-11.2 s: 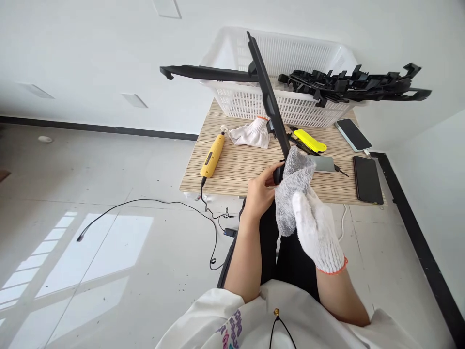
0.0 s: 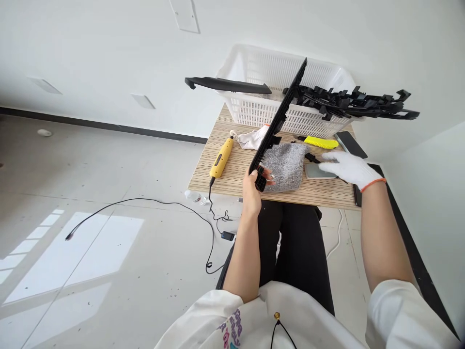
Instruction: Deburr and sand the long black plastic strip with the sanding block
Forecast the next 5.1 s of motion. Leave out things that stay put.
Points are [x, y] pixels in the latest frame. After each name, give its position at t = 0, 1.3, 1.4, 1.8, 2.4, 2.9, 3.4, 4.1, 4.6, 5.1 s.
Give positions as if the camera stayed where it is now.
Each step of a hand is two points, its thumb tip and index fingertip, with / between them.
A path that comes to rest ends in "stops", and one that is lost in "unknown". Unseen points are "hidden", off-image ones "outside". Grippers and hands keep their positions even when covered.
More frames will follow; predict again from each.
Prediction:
long black plastic strip: [276, 124] [278, 133] [273, 131] [274, 131] [273, 133] [263, 135] [268, 136] [269, 133] [269, 133] [268, 137]
black caliper: [312, 158] [315, 164] [318, 172] [319, 160] [309, 138] [296, 92] [289, 108] [292, 110] [292, 110] [289, 114]
gray-green power bank: [320, 171] [337, 157] stops
left hand: [256, 170]/[264, 170] [269, 170]/[277, 167] [270, 169]/[276, 167] [269, 170]/[275, 165] [268, 168]/[275, 165] [264, 166]/[269, 163] [267, 167]/[270, 165] [268, 167]/[272, 165] [266, 166]/[269, 165] [263, 168]/[268, 168]
right hand: [320, 165]/[321, 157] [317, 171]/[318, 167] [318, 175]/[321, 175] [320, 178]/[324, 183] [310, 170]/[303, 170] [296, 113]/[285, 121] [290, 121]/[291, 128] [292, 128]/[293, 118] [290, 131]/[300, 118] [286, 137]/[294, 118]

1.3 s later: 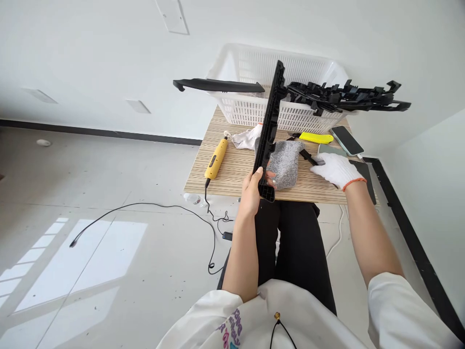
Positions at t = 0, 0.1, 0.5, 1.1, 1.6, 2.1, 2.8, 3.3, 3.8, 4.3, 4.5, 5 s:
long black plastic strip: [270, 130] [265, 129] [266, 129] [265, 130] [255, 135] [259, 136] [260, 133] [260, 133] [260, 137] [256, 135] [243, 134] [248, 129]
black caliper: [312, 160] [314, 168] [315, 156] [301, 134] [286, 87] [281, 105] [284, 106] [284, 106] [282, 110] [282, 111] [277, 148] [274, 158]
left hand: [262, 168]/[271, 165] [264, 167]/[270, 165] [263, 168]/[269, 163] [262, 166]/[269, 163] [257, 164]/[264, 161] [261, 166]/[265, 163] [262, 166]/[267, 163] [260, 165]/[263, 164] [257, 166]/[262, 166] [255, 166]/[262, 165] [251, 165]/[257, 164] [255, 164]/[261, 166]
right hand: [313, 167]/[314, 163] [314, 171]/[318, 171] [316, 174]/[321, 179] [304, 166]/[297, 167] [287, 109]/[277, 118] [282, 118]/[284, 125] [284, 124]/[285, 115] [283, 128]/[293, 114] [279, 134]/[287, 114] [277, 134]/[285, 126] [275, 165]/[281, 160] [276, 175]/[278, 168]

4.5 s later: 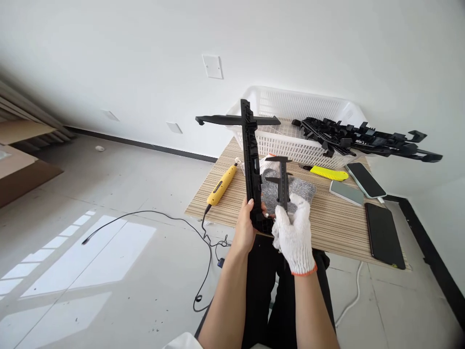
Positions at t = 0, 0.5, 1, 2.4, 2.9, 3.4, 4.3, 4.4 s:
long black plastic strip: [251, 165] [257, 161] [261, 161] [255, 162] [255, 165] [230, 76] [240, 112] [240, 123]
black caliper: [283, 184] [278, 193] hidden [277, 194] [290, 192] [294, 190] stops
left hand: [254, 199]/[261, 197] [257, 198]/[264, 200] [260, 198]/[265, 200] [257, 198]/[264, 195] [256, 198]/[262, 199] [224, 182]/[224, 177] [235, 104]/[229, 104] [234, 102]/[228, 104]
right hand: [277, 204]/[287, 196] [277, 214]/[283, 204] unknown

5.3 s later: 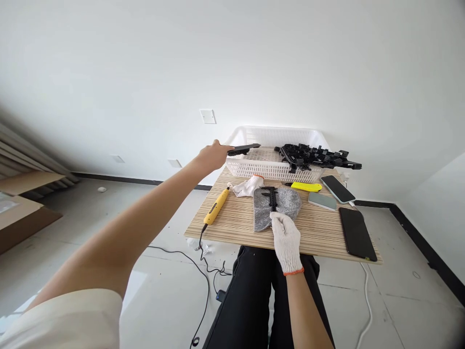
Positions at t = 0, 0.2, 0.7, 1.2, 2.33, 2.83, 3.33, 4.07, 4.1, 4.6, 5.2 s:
long black plastic strip: hidden hidden hidden hidden [295, 145] [245, 176] [141, 240] [264, 209] [264, 210] [266, 209] [266, 204]
left hand: [226, 153]/[232, 149] [225, 155]/[230, 151] [236, 164]/[237, 160] [242, 152]/[237, 149] [289, 139]/[290, 138] unknown
right hand: [276, 217]/[271, 215] [276, 218]/[271, 216] [276, 218]/[271, 216] [276, 218]/[270, 216] [276, 218]/[269, 216] [278, 221]/[272, 217] [282, 223]/[273, 217] [263, 236]/[267, 224] [262, 235]/[266, 224] [261, 232]/[267, 222] [261, 231]/[267, 218]

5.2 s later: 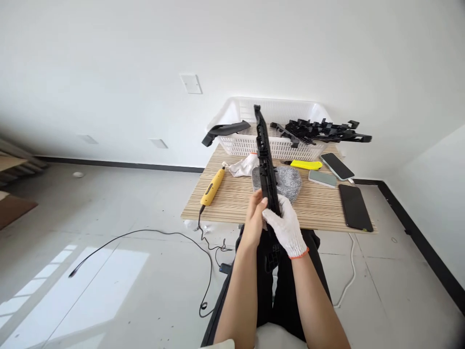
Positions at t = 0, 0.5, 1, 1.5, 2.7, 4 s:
long black plastic strip: [267, 182] [248, 189] [256, 199] [248, 207] [278, 232] [281, 236]
black caliper: [275, 182] [275, 182] [277, 190] [274, 157] [306, 158] [312, 165]
left hand: [263, 196]/[267, 189] [254, 196]/[256, 191] [258, 201]/[262, 195] [255, 205]/[253, 199] [280, 258]/[280, 254] [287, 252]/[279, 256]
right hand: [264, 209]/[268, 196] [283, 197]/[277, 198] [270, 188]/[279, 182] [277, 167]/[281, 170] [323, 164]/[314, 164] [328, 159]/[329, 177]

